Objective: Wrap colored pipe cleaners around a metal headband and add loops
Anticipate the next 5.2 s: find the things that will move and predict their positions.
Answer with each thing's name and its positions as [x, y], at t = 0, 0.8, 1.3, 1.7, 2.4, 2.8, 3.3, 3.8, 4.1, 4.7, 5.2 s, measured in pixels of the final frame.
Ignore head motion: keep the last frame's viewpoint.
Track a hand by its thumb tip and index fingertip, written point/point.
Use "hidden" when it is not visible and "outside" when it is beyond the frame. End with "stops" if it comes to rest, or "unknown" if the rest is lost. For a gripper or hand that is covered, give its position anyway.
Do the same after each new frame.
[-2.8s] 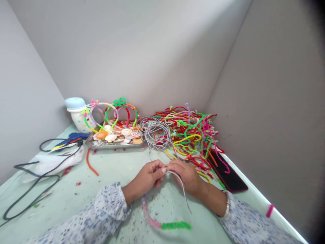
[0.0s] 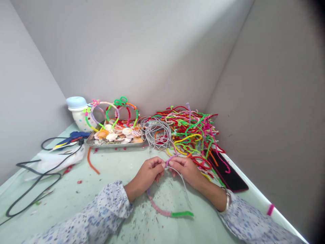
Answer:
purple pipe cleaner: [170, 160] [173, 159] [172, 159] [172, 159] [174, 161] [177, 162] [177, 162] [177, 162] [176, 163] [175, 167] [175, 168]
left hand: [168, 164]/[165, 169] [169, 166]/[168, 174] [167, 165]/[167, 172] [167, 165]/[167, 171] [168, 166]/[167, 171] [168, 167]/[167, 171] [167, 167]/[167, 172] [167, 167]/[167, 170] [166, 167]/[166, 170] [164, 169]/[166, 170] [164, 171]/[166, 171]
right hand: [169, 162]/[170, 170] [169, 163]/[170, 168] [169, 164]/[168, 165] [168, 165]/[168, 166] [167, 165]/[167, 167] [168, 166]/[168, 168] [169, 166]/[168, 169] [169, 166]/[167, 169] [168, 167]/[167, 168] [171, 169]/[167, 169] [173, 169]/[167, 169]

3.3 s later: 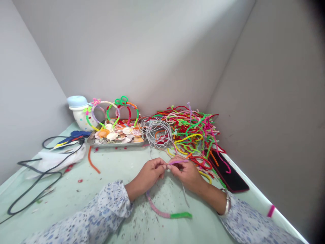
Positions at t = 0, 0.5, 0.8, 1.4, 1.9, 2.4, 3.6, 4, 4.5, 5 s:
purple pipe cleaner: [177, 162] [178, 162] [176, 163] [175, 167] [175, 167] [176, 167] [176, 167] [176, 169] [176, 166] [176, 170]
left hand: [168, 167]/[167, 171] [167, 167]/[167, 170] [167, 166]/[166, 170] [165, 169]/[166, 169] stops
right hand: [169, 165]/[168, 168] [169, 166]/[167, 168] [169, 167]/[167, 167] [171, 168]/[167, 168] [173, 169]/[167, 168] stops

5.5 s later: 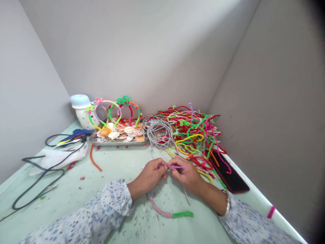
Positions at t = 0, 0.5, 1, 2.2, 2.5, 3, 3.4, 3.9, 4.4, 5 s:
purple pipe cleaner: [176, 167] [178, 176] [177, 177] [175, 182] [175, 181] [176, 180] [176, 180] [176, 182] [175, 183] [176, 185]

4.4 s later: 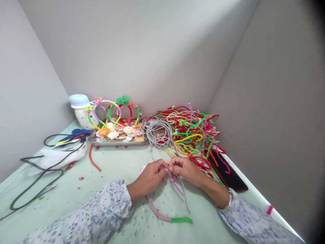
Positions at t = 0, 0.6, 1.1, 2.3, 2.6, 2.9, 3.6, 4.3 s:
metal headband partly wrapped in green, pink and lilac: [152, 207] [152, 207] [152, 206] [153, 198] [155, 199] [154, 201] [153, 203] [152, 204]
purple pipe cleaner: [175, 184] [175, 186] [173, 181] [167, 164] [167, 165] stops
left hand: [166, 172]/[169, 174] [167, 171]/[169, 173] [168, 169]/[168, 172] [166, 163]/[165, 165] [167, 165]/[166, 167] stops
right hand: [169, 169]/[170, 171] [169, 170]/[170, 171] [168, 170]/[170, 171] [168, 167]/[167, 165] [167, 167]/[168, 168] stops

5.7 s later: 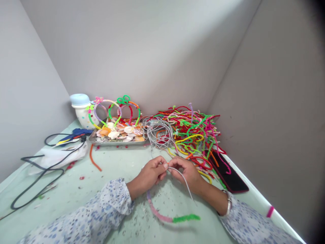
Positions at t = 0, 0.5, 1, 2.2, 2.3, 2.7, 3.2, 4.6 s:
purple pipe cleaner: [167, 168] [168, 170] [168, 168] [169, 172] [169, 172] [170, 172] [169, 170] [173, 159]
right hand: [169, 170]/[168, 170] [171, 171]/[168, 171] [172, 170]/[170, 169] [173, 173]/[168, 171] [173, 173]/[168, 171] [173, 173]/[168, 170] [172, 170]/[168, 167] [170, 160]/[170, 169]

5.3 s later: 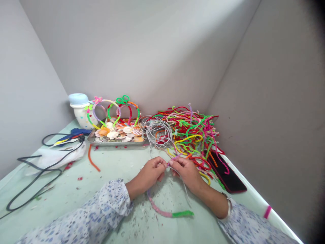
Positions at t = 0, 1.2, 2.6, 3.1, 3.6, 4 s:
purple pipe cleaner: [172, 160] [174, 161] [174, 168] [173, 162] [175, 166] [175, 168]
right hand: [170, 161]/[171, 168] [168, 165]/[168, 167] [173, 170]/[169, 170] [170, 167]/[167, 166] [173, 168]/[168, 169] [173, 169]/[169, 170]

